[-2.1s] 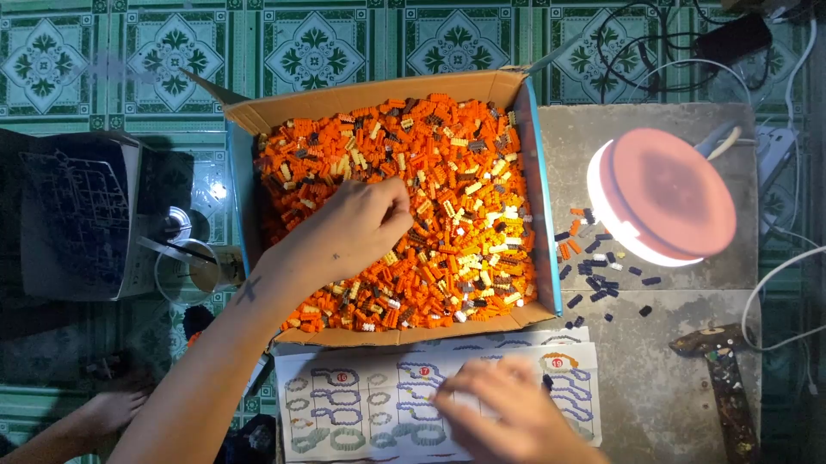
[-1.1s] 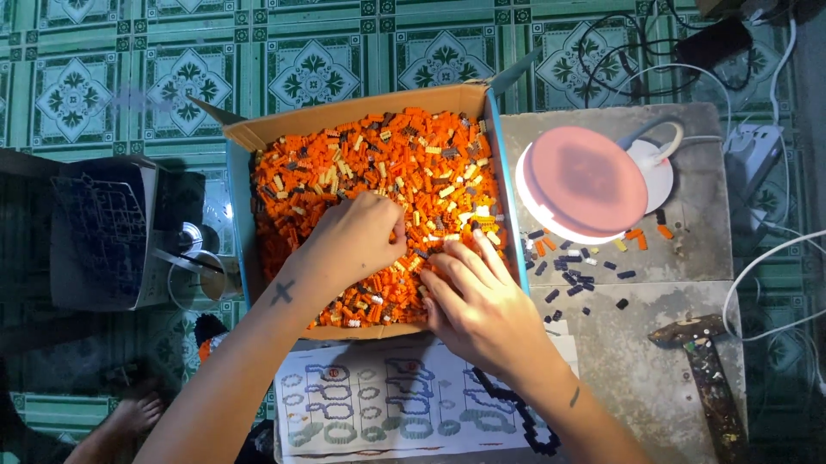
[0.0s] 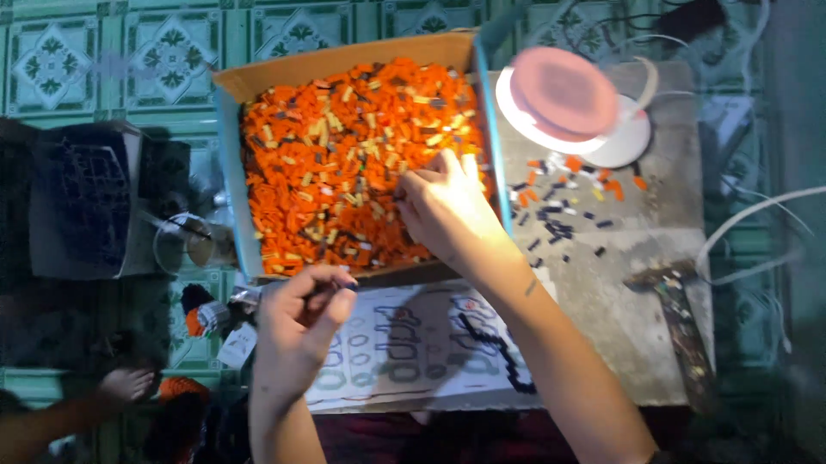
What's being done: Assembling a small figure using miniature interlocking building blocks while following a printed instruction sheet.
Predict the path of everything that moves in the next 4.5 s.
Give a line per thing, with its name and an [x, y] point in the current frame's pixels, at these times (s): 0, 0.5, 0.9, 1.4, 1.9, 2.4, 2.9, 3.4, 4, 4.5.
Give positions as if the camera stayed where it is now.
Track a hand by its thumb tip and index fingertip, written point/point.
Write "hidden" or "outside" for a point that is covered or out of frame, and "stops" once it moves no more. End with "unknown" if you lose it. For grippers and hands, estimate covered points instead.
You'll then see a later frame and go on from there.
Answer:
navy block loop assembly: [501, 351] [501, 351] [501, 351] [501, 351] [509, 367] [516, 368] [518, 373] [509, 377] [502, 372] [513, 380]
short navy brick: hidden hidden hidden hidden hidden hidden hidden [562, 241] [575, 343] [548, 342]
left hand: [351, 298]/[354, 293] [534, 303]/[532, 297] [548, 263]/[562, 259] [523, 323]/[527, 312] [512, 358]/[513, 323] [508, 358]/[510, 328] [516, 364]/[513, 335] [507, 362]/[515, 337] [480, 347]/[484, 331] [514, 363]/[516, 343]
right hand: [406, 212]/[411, 199] [584, 242]/[583, 226] [578, 282]/[585, 272] [596, 282]/[597, 266] [587, 290]/[585, 274] [587, 289]/[588, 264] [590, 281]/[595, 250] [561, 248]/[563, 243] [583, 356]/[578, 337] [554, 356]/[553, 341]

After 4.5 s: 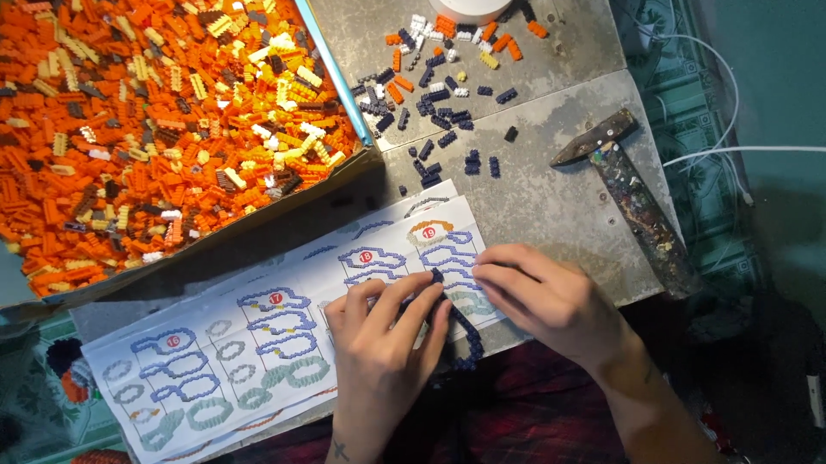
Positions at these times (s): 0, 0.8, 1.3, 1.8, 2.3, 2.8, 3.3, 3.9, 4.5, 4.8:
short navy brick: [475, 273] [445, 271] [442, 272] hidden hidden hidden hidden hidden hidden hidden
right hand: [487, 287]/[479, 270] [464, 287]/[456, 272] [458, 287]/[451, 272] [466, 288]/[452, 273] [458, 279]/[448, 268] [453, 283]/[443, 270] [448, 287]/[446, 272] [452, 277]/[444, 275] [451, 276]/[444, 272] [457, 279]/[444, 268]

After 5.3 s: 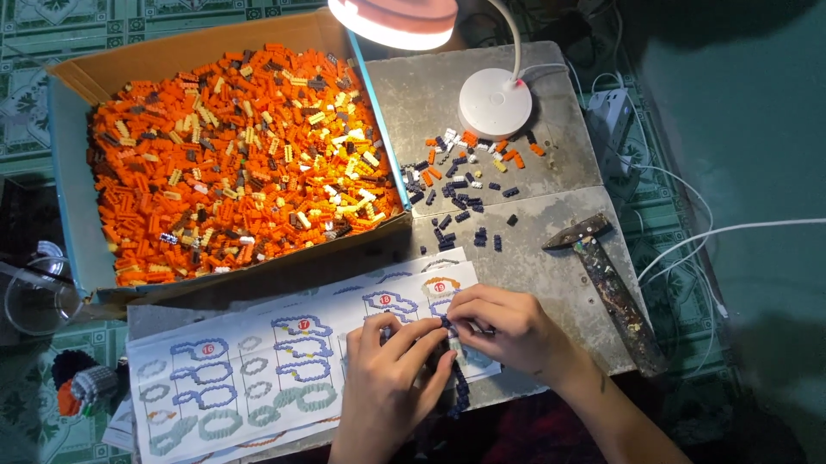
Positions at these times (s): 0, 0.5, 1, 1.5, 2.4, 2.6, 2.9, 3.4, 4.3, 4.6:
navy block loop assembly: [460, 380] [460, 378] [460, 378] [456, 362] [472, 367] [470, 364] [463, 365] stops
small navy brick: [497, 242] [497, 242] [497, 242] [497, 242] [497, 292] [498, 289] [497, 291] [500, 292] [421, 306] [417, 305]
small navy brick: hidden hidden hidden hidden hidden hidden hidden [444, 236] [416, 308] [414, 307]
left hand: [451, 358]/[445, 332] [449, 357]/[446, 328] [447, 361]/[445, 329] [450, 369]/[450, 327] [448, 363]/[449, 347] [435, 372]/[436, 353] [435, 304]/[436, 284] [428, 253]/[443, 244] [410, 327]/[412, 304] [409, 326]/[412, 303]
right hand: [461, 331]/[453, 319] [454, 327]/[454, 319] [461, 339]/[444, 318] [490, 257]/[494, 227] [500, 304]/[497, 289] [500, 301]/[497, 284] [498, 300]/[495, 284] [496, 292]/[494, 289] [437, 318]/[431, 303] [435, 317]/[427, 305]

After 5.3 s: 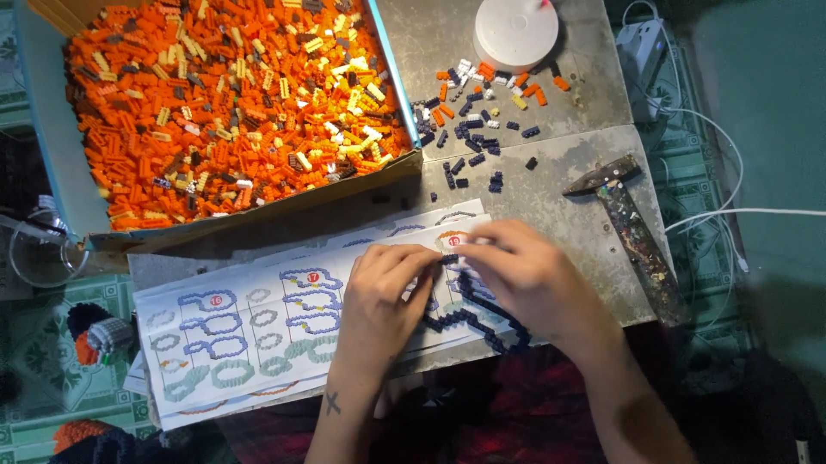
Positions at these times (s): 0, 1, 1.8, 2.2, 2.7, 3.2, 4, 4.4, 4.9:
navy block loop assembly: [480, 317] [461, 313] [461, 320] [458, 322] [460, 323] [461, 321] [471, 314] [469, 308] [479, 294]
printed instruction sheet: [318, 317] [318, 317] [318, 317] [318, 317] [318, 317] [318, 317] [318, 317] [324, 320] [348, 327]
left hand: [437, 272]/[443, 256] [441, 282]/[444, 263] [443, 285]/[447, 268] [443, 291]/[446, 266] [444, 289]/[446, 267] [442, 289]/[446, 266] [428, 284]/[430, 257] [409, 265]/[412, 252] [428, 283]/[429, 258]
right hand: [472, 254]/[460, 253] [467, 306]/[467, 277] [473, 304]/[470, 284] [469, 303]/[465, 280] [470, 305]/[462, 279] [470, 307]/[460, 278] [490, 336]/[490, 299] [488, 337]/[491, 304] [498, 323]/[503, 283]

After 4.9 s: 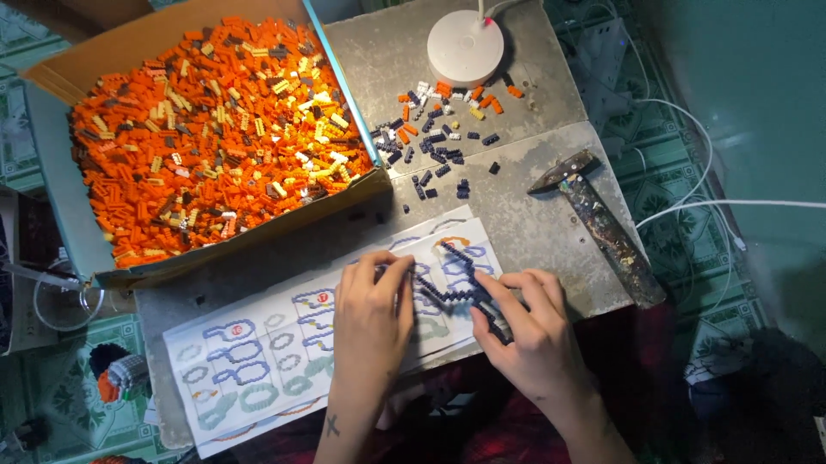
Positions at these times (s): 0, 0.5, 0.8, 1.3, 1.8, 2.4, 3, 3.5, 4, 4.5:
navy block loop assembly: [465, 290] [465, 284] [460, 277] [468, 289] [469, 299] [468, 305] [489, 310] [478, 313] [458, 321] [454, 322]
printed instruction sheet: [338, 333] [298, 337] stops
tiny navy single-stud brick: [405, 208] [405, 208] [407, 226] [410, 259] hidden hidden hidden hidden hidden [411, 287]
left hand: [407, 284]/[407, 260] [396, 216]/[385, 220] [397, 219]/[403, 210] [409, 271]/[406, 261] [409, 286]/[402, 272] [413, 300]/[407, 282] [393, 308]/[387, 292] [377, 315]/[370, 300] [409, 299]/[402, 285] [410, 298]/[405, 286]
right hand: [479, 315]/[478, 276] [474, 305]/[477, 269] [454, 256]/[455, 236] [474, 272]/[464, 248] [474, 282]/[465, 260] [472, 286]/[461, 262] [499, 280]/[493, 258] [486, 287]/[478, 266] [458, 292]/[449, 274] [456, 291]/[448, 272]

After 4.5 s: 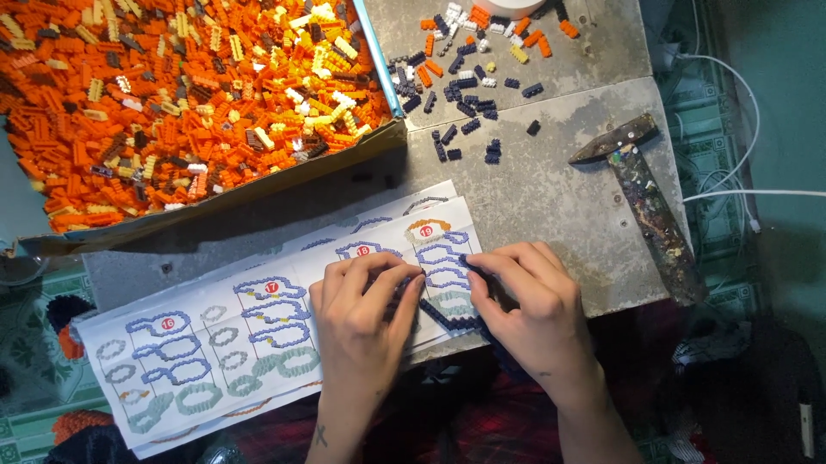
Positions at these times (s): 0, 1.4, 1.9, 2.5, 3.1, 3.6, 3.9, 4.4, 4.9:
navy block loop assembly: [475, 317] [452, 339] [451, 340] [445, 342] [441, 342] [431, 333] [431, 331] [445, 314] [485, 296]
left hand: [423, 286]/[418, 272] [418, 283]/[417, 271] [418, 282]/[416, 270] [415, 286]/[417, 271] [416, 284]/[416, 269] [416, 282]/[416, 269] [415, 282]/[414, 271] [419, 280]/[417, 267] [389, 202]/[374, 185]
right hand: [478, 280]/[472, 259] [440, 291]/[434, 273] [440, 291]/[433, 271] [438, 288]/[433, 275] [436, 288]/[431, 272] [434, 294]/[428, 268] [437, 303]/[422, 268] [460, 282]/[446, 254] [489, 275]/[473, 246]

